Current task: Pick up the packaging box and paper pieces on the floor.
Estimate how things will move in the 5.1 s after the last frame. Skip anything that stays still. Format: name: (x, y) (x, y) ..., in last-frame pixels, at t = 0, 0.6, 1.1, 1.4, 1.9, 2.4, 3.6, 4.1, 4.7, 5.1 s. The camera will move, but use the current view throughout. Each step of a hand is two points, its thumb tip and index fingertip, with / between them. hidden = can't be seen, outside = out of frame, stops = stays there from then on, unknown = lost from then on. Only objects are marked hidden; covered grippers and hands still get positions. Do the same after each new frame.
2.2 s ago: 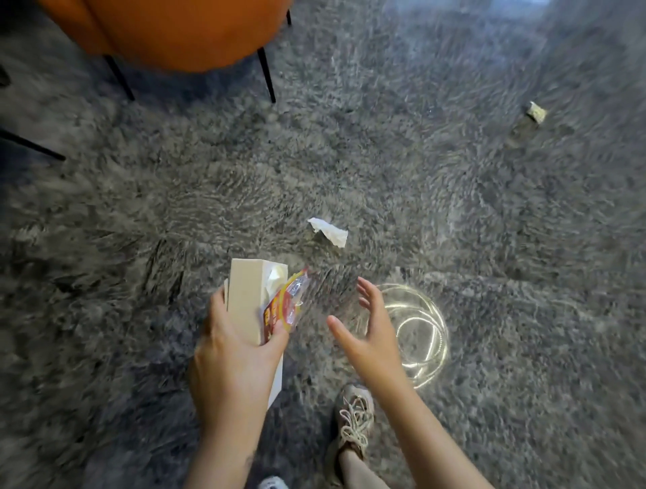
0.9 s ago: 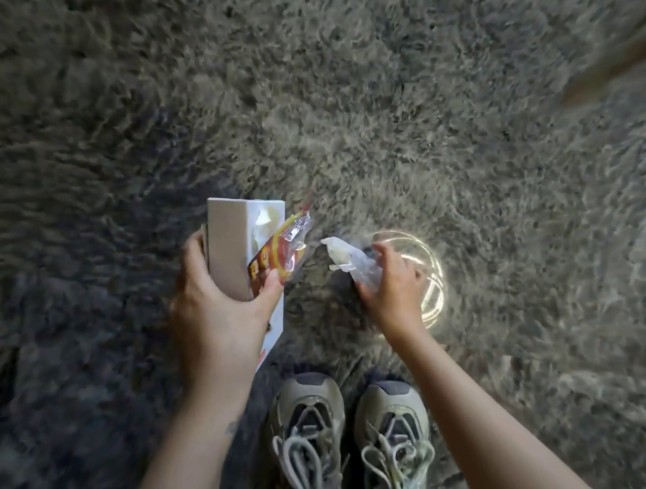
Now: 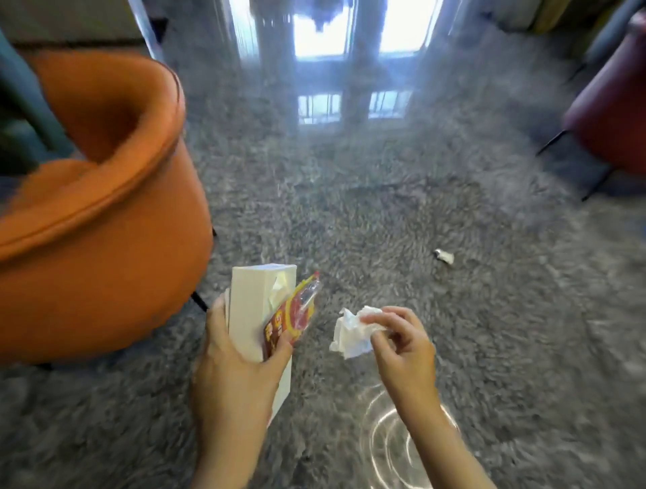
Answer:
white carton with red-yellow wrapper: (268, 323) outside outside outside (540, 42) (470, 178) (457, 206) (559, 133) outside outside
crumpled white tissue: (355, 332) outside outside (614, 69) (563, 104) (472, 224) (456, 246) (568, 178) outside outside
crumpled cream paper piece: (444, 257) (444, 257) (444, 257) (444, 257) (444, 257) (444, 257) (463, 242) (580, 175) outside outside
left hand: (296, 332)/(238, 291) outside outside outside (552, 43)/(540, 35) (476, 182)/(471, 173) (462, 210)/(458, 202) (566, 139)/(561, 125) outside outside
right hand: (371, 329)/(356, 322) outside outside (632, 53)/(638, 51) (568, 99)/(572, 88) (475, 220)/(475, 216) (462, 241)/(465, 239) (571, 177)/(585, 165) outside outside

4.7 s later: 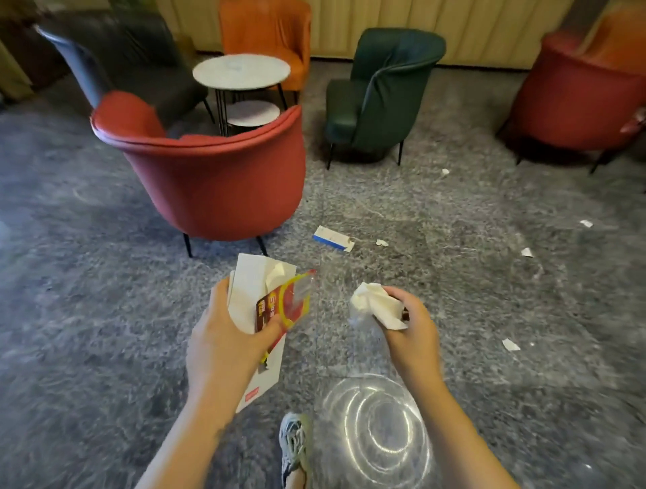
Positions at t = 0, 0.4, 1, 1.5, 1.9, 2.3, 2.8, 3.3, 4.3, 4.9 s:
white carton with red-yellow wrapper: (263, 313) (274, 149) (331, 120) (330, 170) (323, 217) (320, 234) (320, 238) (321, 236) (323, 239) (328, 213)
crumpled white tissue: (367, 317) (366, 190) (378, 150) (363, 175) (344, 219) (333, 235) (332, 241) (334, 240) (334, 246) (344, 217)
crumpled cream paper piece: (380, 303) (377, 178) (384, 142) (366, 170) (346, 215) (336, 231) (332, 235) (331, 233) (333, 237) (349, 208)
blue and white packaging box: (333, 239) (333, 239) (333, 239) (333, 239) (333, 239) (333, 239) (330, 237) (330, 235) (330, 241) (347, 209)
left hand: (285, 313)/(242, 278) (301, 140)/(258, 127) (344, 116)/(319, 111) (337, 169)/(319, 165) (330, 214)/(315, 216) (326, 231)/(313, 235) (325, 234)/(313, 238) (326, 233)/(315, 237) (327, 236)/(317, 240) (333, 211)/(322, 212)
right hand: (370, 308)/(377, 288) (370, 184)/(377, 169) (381, 147)/(382, 137) (364, 173)/(364, 169) (344, 218)/(345, 214) (334, 235)/(336, 231) (333, 241)/(334, 232) (333, 238)/(331, 230) (330, 239)/(334, 241) (345, 211)/(352, 208)

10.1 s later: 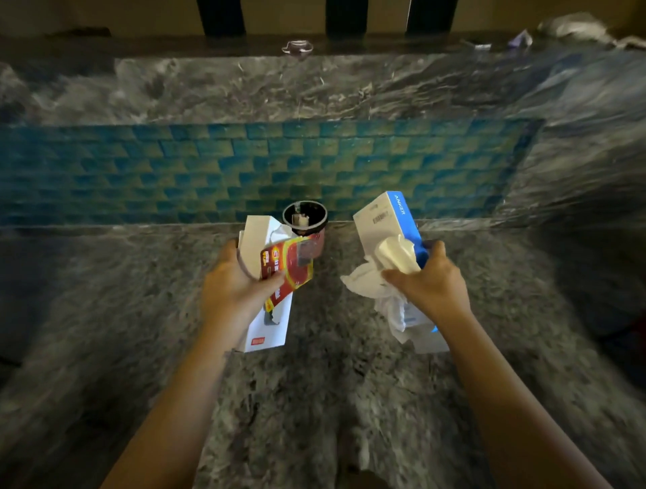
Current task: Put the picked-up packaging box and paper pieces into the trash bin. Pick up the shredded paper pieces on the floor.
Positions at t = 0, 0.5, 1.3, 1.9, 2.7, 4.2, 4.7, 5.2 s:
white carton with red-yellow wrapper: (272, 274) (277, 122) (288, 174) (297, 199) (299, 186) hidden hidden hidden
crumpled white tissue: (380, 289) (335, 146) (305, 188) (305, 210) hidden hidden hidden hidden
crumpled cream paper piece: (397, 254) (343, 127) (312, 181) (312, 202) hidden hidden hidden hidden
blue and white packaging box: (396, 258) (338, 118) (309, 175) (307, 199) (306, 183) hidden hidden hidden
left hand: (282, 271)/(253, 247) (282, 133)/(264, 128) (293, 176)/(283, 177) (303, 199)/(291, 200) (308, 173)/(308, 171) (372, 67)/(402, 60) (210, 379)/(214, 414) unknown
right hand: (383, 269)/(418, 248) (335, 132)/(353, 125) (308, 183)/(318, 180) (304, 200)/(317, 201) (315, 174)/(315, 173) (374, 89)/(396, 77) outside unknown

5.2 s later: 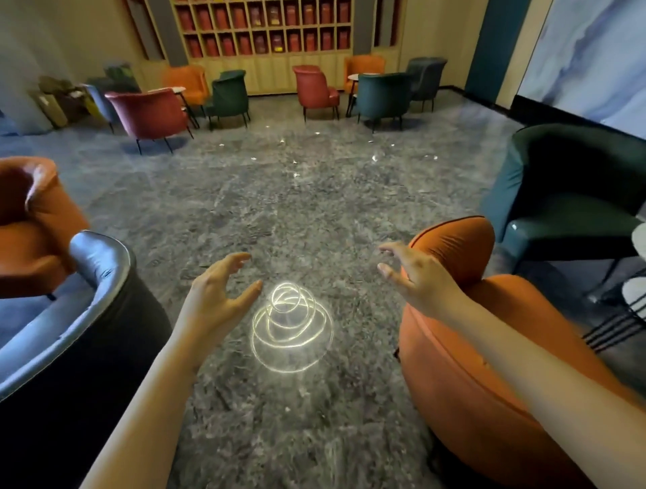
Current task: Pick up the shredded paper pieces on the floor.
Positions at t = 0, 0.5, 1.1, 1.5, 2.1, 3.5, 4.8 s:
left hand: (260, 284)/(252, 257) (319, 169)/(315, 156) (381, 121)/(378, 116) (429, 103)/(428, 102) (467, 86)/(466, 85) (446, 82)/(439, 87) (436, 151)/(430, 153)
right hand: (379, 263)/(378, 245) (371, 171)/(373, 166) (410, 127)/(413, 127) (451, 111)/(456, 108) (488, 89)/(492, 88) (453, 84)/(450, 84) (429, 153)/(424, 152)

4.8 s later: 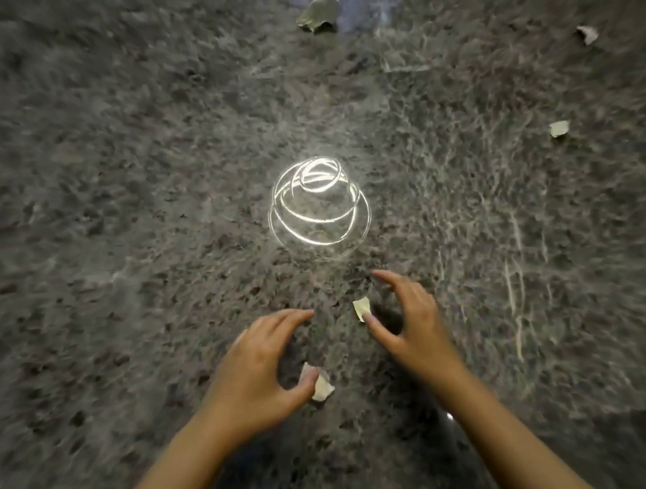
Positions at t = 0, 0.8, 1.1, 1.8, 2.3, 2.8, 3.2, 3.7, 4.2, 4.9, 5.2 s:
small white scrap: (318, 383) (298, 324) (314, 303) (339, 135) outside (571, 23) (548, 53) (561, 43) (541, 26) (529, 20) (519, 9)
tiny white scrap: (361, 309) (345, 300) (321, 298) (340, 140) outside (566, 31) (545, 59) (556, 50) (538, 33) (526, 27) (516, 16)
small squarish white scrap: (559, 128) (559, 128) (559, 128) (559, 128) (559, 128) (559, 128) (555, 123) (555, 56) (539, 39) (526, 34) (517, 23)
small curved white scrap: (587, 34) (587, 34) (587, 34) (587, 34) (587, 34) (587, 34) (587, 34) (587, 34) (587, 34) (582, 35) (565, 18)
left hand: (321, 370)/(316, 311) (316, 322)/(316, 318) (326, 305)/(335, 286) (338, 147)/(359, 134) outside (560, 35)/(581, 32) (543, 58)/(553, 56) (569, 51)/(585, 37) (535, 30)/(543, 33) (521, 25)/(531, 27) (514, 12)/(519, 15)
right hand: (360, 315)/(370, 274) (345, 311)/(343, 299) (319, 315)/(318, 294) (427, 195)/(419, 157) outside (573, 117)/(581, 107) (553, 115)/(555, 110) (555, 51)/(564, 45) (585, 27)/(593, 22) (579, 39)/(590, 40) (579, 17)/(578, 16)

